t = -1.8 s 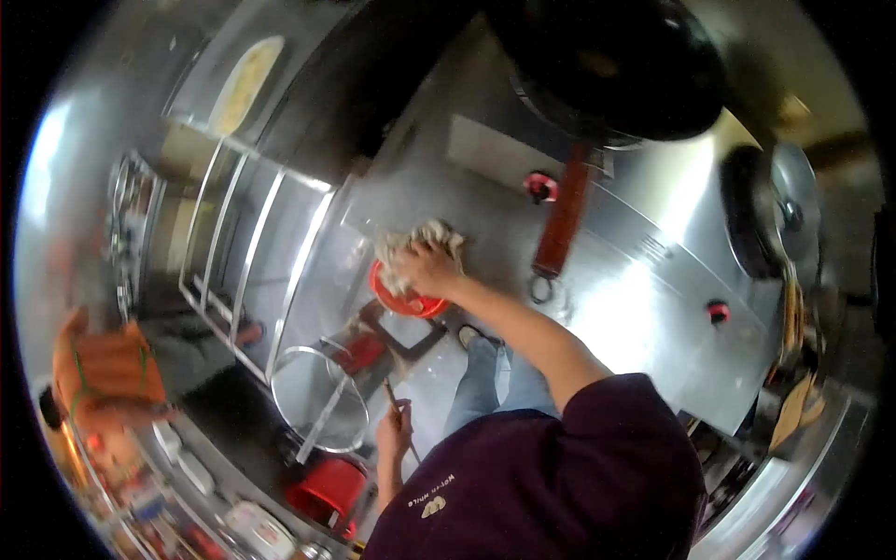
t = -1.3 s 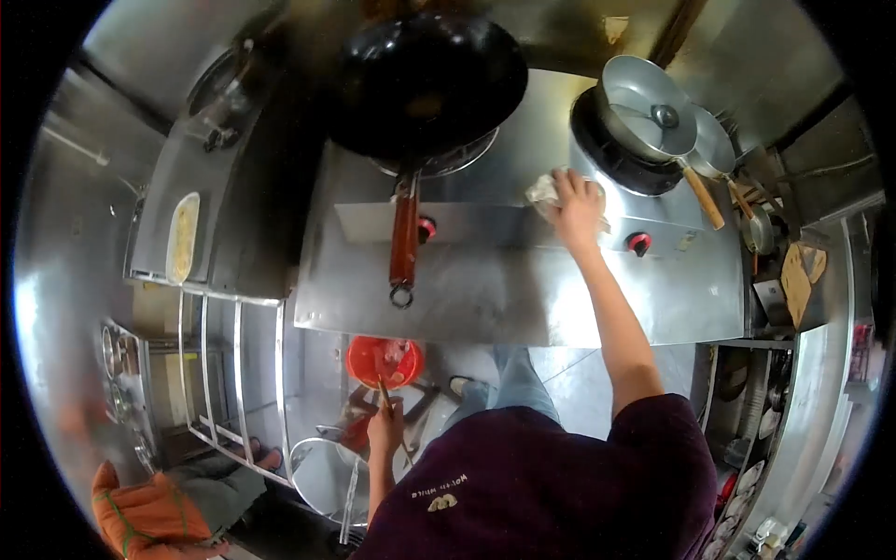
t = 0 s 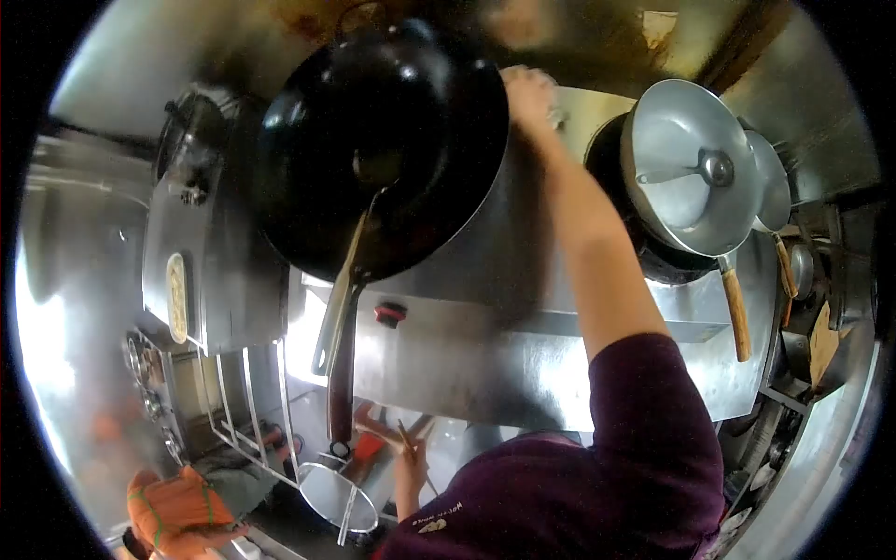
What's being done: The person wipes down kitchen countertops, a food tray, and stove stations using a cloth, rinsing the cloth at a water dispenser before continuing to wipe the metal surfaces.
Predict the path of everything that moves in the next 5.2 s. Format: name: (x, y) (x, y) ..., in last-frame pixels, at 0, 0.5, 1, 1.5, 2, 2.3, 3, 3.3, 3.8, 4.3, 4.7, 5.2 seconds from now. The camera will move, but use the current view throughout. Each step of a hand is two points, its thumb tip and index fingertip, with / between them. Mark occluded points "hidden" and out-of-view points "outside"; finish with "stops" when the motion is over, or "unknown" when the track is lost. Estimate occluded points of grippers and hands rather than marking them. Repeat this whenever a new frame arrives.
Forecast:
off-white cleaning cloth: (549, 109) (550, 232) (625, 313) (551, 257) (708, 298) (733, 276) (706, 322) (731, 269) (724, 158) (735, 237) (717, 314) (581, 265)
wooden chopsticks: (416, 456) (397, 452) (414, 452) (413, 459) (421, 467) (479, 439) (496, 445) (505, 451) (517, 459) (522, 445) (518, 446) (465, 482)
left hand: (421, 447)/(420, 447) (400, 439)/(397, 438) (421, 433)/(415, 428) (417, 441)/(415, 433) (428, 450)/(425, 443) (492, 432)/(485, 425) (509, 434)/(502, 431) (514, 435)/(506, 433) (524, 448)/(518, 445) (529, 432)/(523, 429) (527, 435)/(519, 432) (469, 468)/(468, 468)
right hand: (512, 90)/(512, 77) (530, 237)/(537, 204) (612, 312)/(626, 285) (541, 249)/(546, 228) (703, 308)/(716, 292) (735, 277)/(745, 260) (694, 325)/(703, 308) (729, 272)/(739, 249) (729, 159)/(721, 139) (736, 237)/(735, 217) (701, 323)/(704, 303) (550, 254)/(562, 229)

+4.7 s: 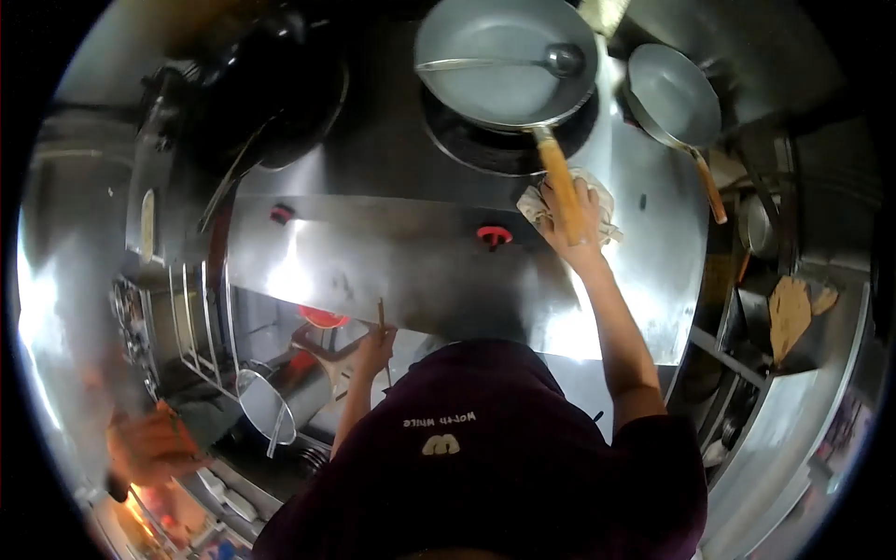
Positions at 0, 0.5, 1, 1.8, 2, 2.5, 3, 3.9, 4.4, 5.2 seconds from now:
off-white cleaning cloth: (568, 204) (405, 155) (386, 92) (271, 191) (242, 185) (223, 240) (322, 242) (688, 337) (612, 248) (659, 165)
wooden chopsticks: (385, 343) (344, 378) (329, 385) (310, 383) (296, 380) (285, 385) (307, 385) (358, 372) (379, 383) (420, 385)
left hand: (392, 331)/(389, 330) (346, 363)/(349, 364) (324, 365)/(328, 366) (308, 369)/(310, 369) (295, 368)/(299, 368) (286, 375)/(290, 375) (308, 375)/(315, 379) (368, 372)/(372, 372) (392, 382)/(390, 375) (460, 404)/(453, 408)
right hand: (547, 214)/(545, 190) (376, 147)/(384, 125) (356, 92)/(358, 66) (263, 197)/(255, 175) (231, 189)/(230, 170) (225, 243)/(216, 235) (334, 254)/(325, 236) (692, 340)/(711, 336) (595, 275)/(597, 258) (656, 186)/(660, 166)

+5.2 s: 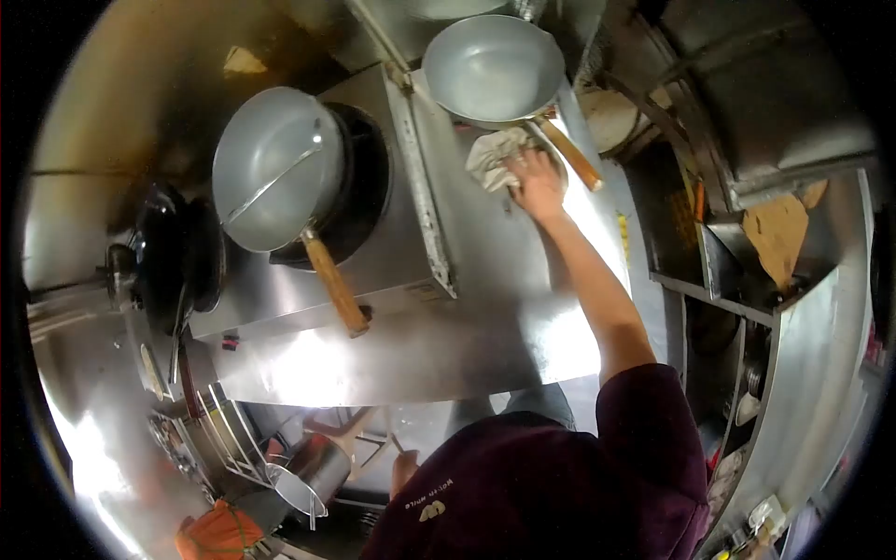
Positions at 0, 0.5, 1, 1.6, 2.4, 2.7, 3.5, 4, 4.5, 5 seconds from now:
off-white cleaning cloth: (505, 158) (606, 211) (581, 410) (622, 536) (740, 527) (776, 509) (786, 499) (785, 497) (785, 512) hidden
wooden chopsticks: (379, 448) (397, 445) (377, 444) (512, 459) (682, 439) (702, 447) (722, 477) (708, 487) (708, 493) (657, 533)
left hand: (419, 457)/(416, 461) (406, 443)/(408, 442) (390, 442)/(387, 435) (539, 445)/(531, 435) (709, 423)/(700, 421) (717, 436)/(708, 437) (728, 473)/(723, 470) (718, 478)/(711, 476) (720, 488)/(717, 482) (664, 530)/(656, 526)
right hand: (515, 182)/(507, 158) (597, 223)/(597, 199) (560, 387)/(569, 375) (625, 518)/(629, 511) (742, 525)/(745, 518) (778, 510)/(780, 504) (781, 481)/(784, 485) (782, 480)/(784, 480) (790, 464)/(793, 456) (666, 540)/(670, 529)

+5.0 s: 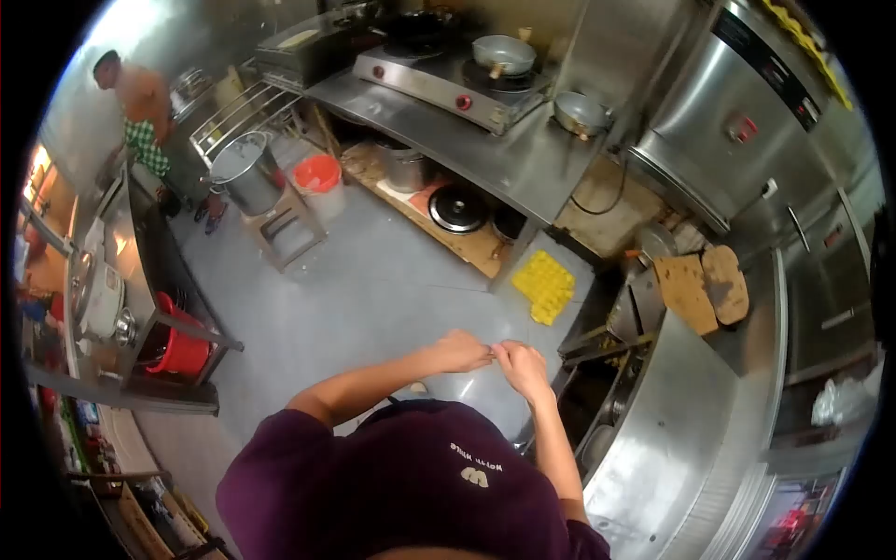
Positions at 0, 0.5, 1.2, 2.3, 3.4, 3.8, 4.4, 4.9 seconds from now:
wooden chopsticks: (486, 349) (532, 180) hidden hidden hidden hidden hidden hidden
left hand: (492, 365)/(482, 358) (438, 222)/(430, 219) (389, 295)/(389, 307) (248, 294)/(254, 302) (127, 218)/(130, 221) (121, 211)/(123, 214) (107, 218)/(108, 221) (106, 213)/(107, 216)
right hand: (498, 348)/(504, 355) (543, 205)/(537, 212) (576, 112)/(572, 117) (251, 207)/(257, 209) (143, 178)/(145, 177) (111, 163)/(111, 159) (106, 155)/(107, 154) (103, 156)/(104, 155)

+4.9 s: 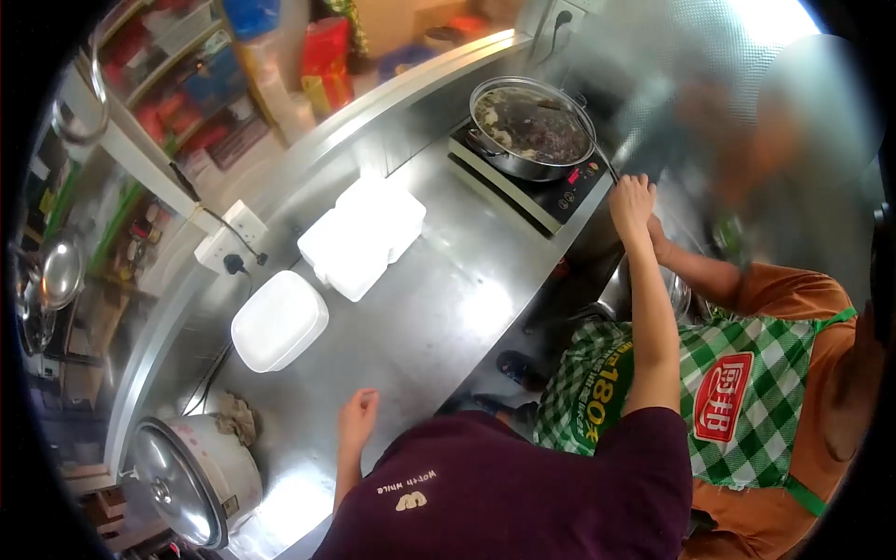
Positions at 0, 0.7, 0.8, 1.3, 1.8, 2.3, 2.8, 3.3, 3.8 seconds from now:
metal ladle with brown handle: (603, 160) (590, 115) (588, 121) (563, 132) (559, 135) (566, 136) (570, 135) stops
right hand: (619, 183)/(623, 185) (597, 132)/(596, 125) (594, 127)/(595, 125) (569, 146)/(569, 144) (564, 149)/(564, 146) (569, 151)/(571, 147) (574, 149)/(575, 145) (576, 156)/(576, 153) (580, 158)/(579, 155)

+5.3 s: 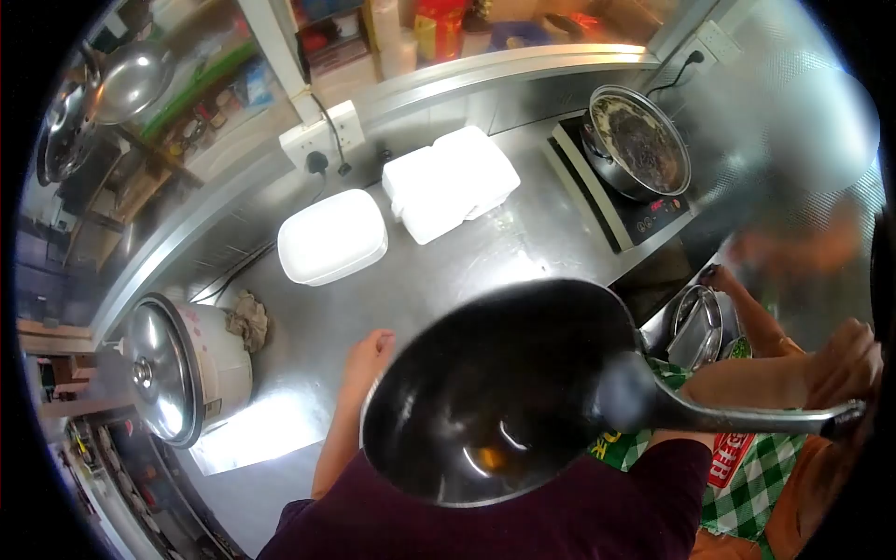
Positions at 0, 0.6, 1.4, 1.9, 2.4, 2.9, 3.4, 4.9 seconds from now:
metal ladle with brown handle: (644, 396) (712, 491) (638, 355) (585, 279) (544, 321) (419, 411) (440, 424) (232, 494)
left hand: (392, 341)/(390, 336) (391, 342)/(389, 337) (398, 341)/(396, 336) (404, 350)/(400, 347) (394, 381)/(391, 376) (319, 425)/(318, 420) (333, 424)/(331, 418) (283, 505)/(284, 501)

